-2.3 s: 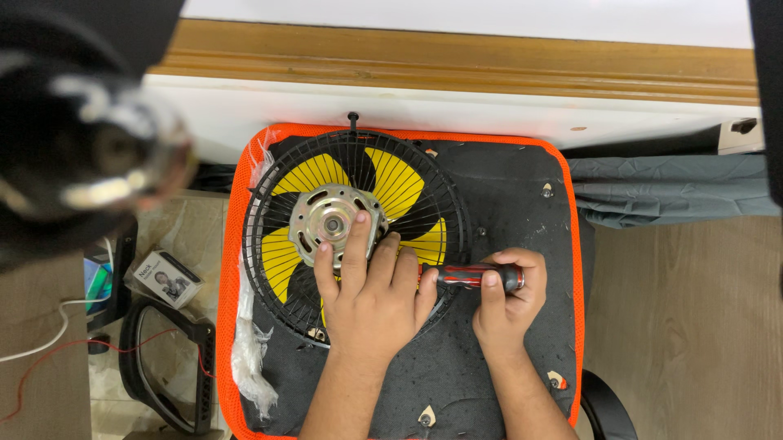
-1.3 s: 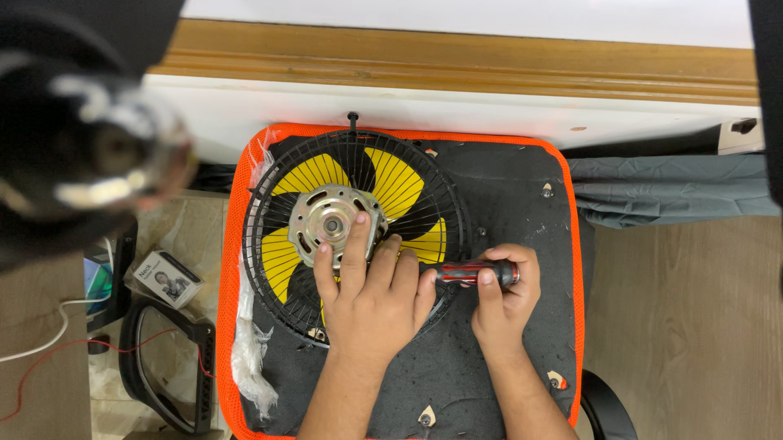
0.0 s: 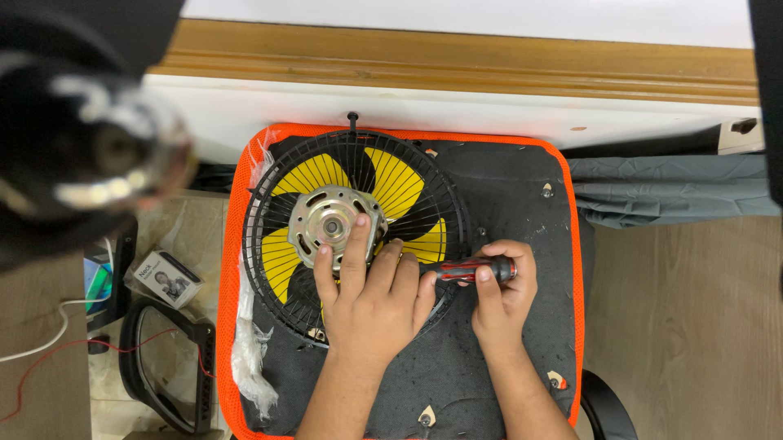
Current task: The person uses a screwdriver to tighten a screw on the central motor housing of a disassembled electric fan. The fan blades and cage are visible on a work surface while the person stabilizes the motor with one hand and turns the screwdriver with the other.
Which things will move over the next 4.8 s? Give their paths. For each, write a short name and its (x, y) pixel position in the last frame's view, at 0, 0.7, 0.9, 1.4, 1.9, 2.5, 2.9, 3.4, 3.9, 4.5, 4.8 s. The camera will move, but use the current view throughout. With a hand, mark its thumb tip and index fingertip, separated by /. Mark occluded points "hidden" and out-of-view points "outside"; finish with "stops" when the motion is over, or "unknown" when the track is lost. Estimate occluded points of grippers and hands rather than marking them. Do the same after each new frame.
right hand: (481, 264)/(487, 251) (481, 270)/(489, 253) (481, 270)/(488, 253) (481, 268)/(488, 251) (481, 266)/(486, 251) (479, 262)/(486, 248) (479, 261)/(485, 246) (479, 269)/(493, 253) (485, 270)/(496, 254) (490, 266)/(502, 253) (484, 280)/(501, 259)

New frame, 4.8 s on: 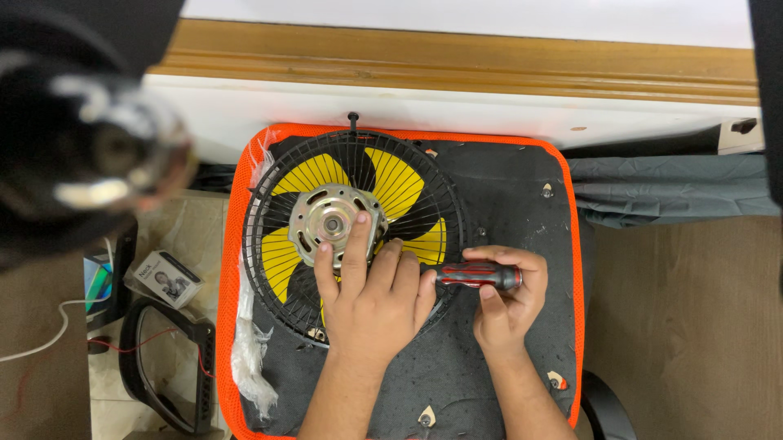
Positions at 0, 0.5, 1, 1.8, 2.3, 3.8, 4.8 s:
right hand: (484, 280)/(501, 259) (485, 283)/(505, 259) (499, 274)/(511, 256) (492, 278)/(514, 261) (487, 277)/(512, 262) (473, 279)/(496, 259) (475, 281)/(487, 260)

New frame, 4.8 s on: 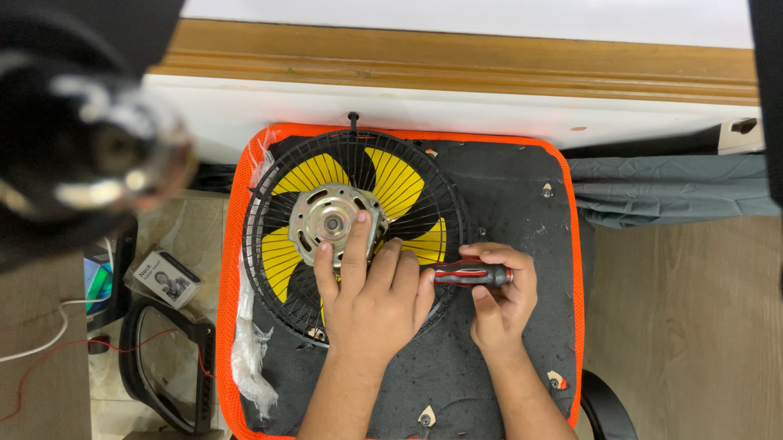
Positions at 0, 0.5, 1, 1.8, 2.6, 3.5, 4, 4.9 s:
right hand: (476, 281)/(487, 259) (476, 280)/(487, 259) (473, 274)/(486, 259) (487, 282)/(507, 240) (473, 291)/(512, 261) (476, 291)/(510, 263) (475, 282)/(514, 253) (474, 285)/(489, 256)

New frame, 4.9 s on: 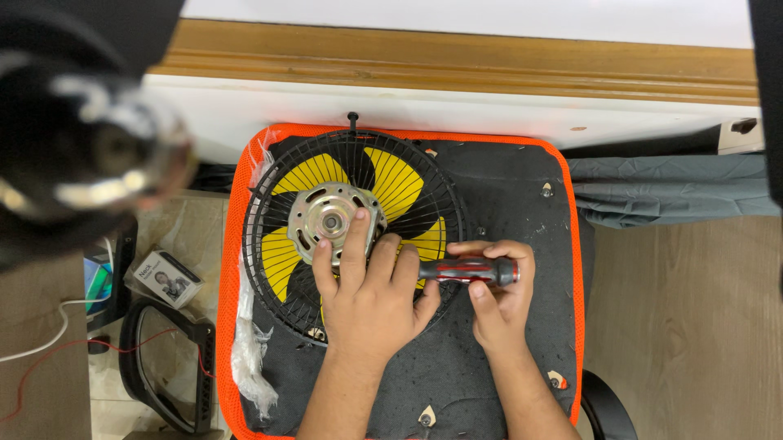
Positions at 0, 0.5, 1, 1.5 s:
red and black screwdriver: (464, 270) (460, 274) (456, 279) (495, 279)
right hand: (473, 285)/(488, 256) (462, 284)/(482, 260) (463, 287)/(477, 261) (528, 295)/(539, 262)

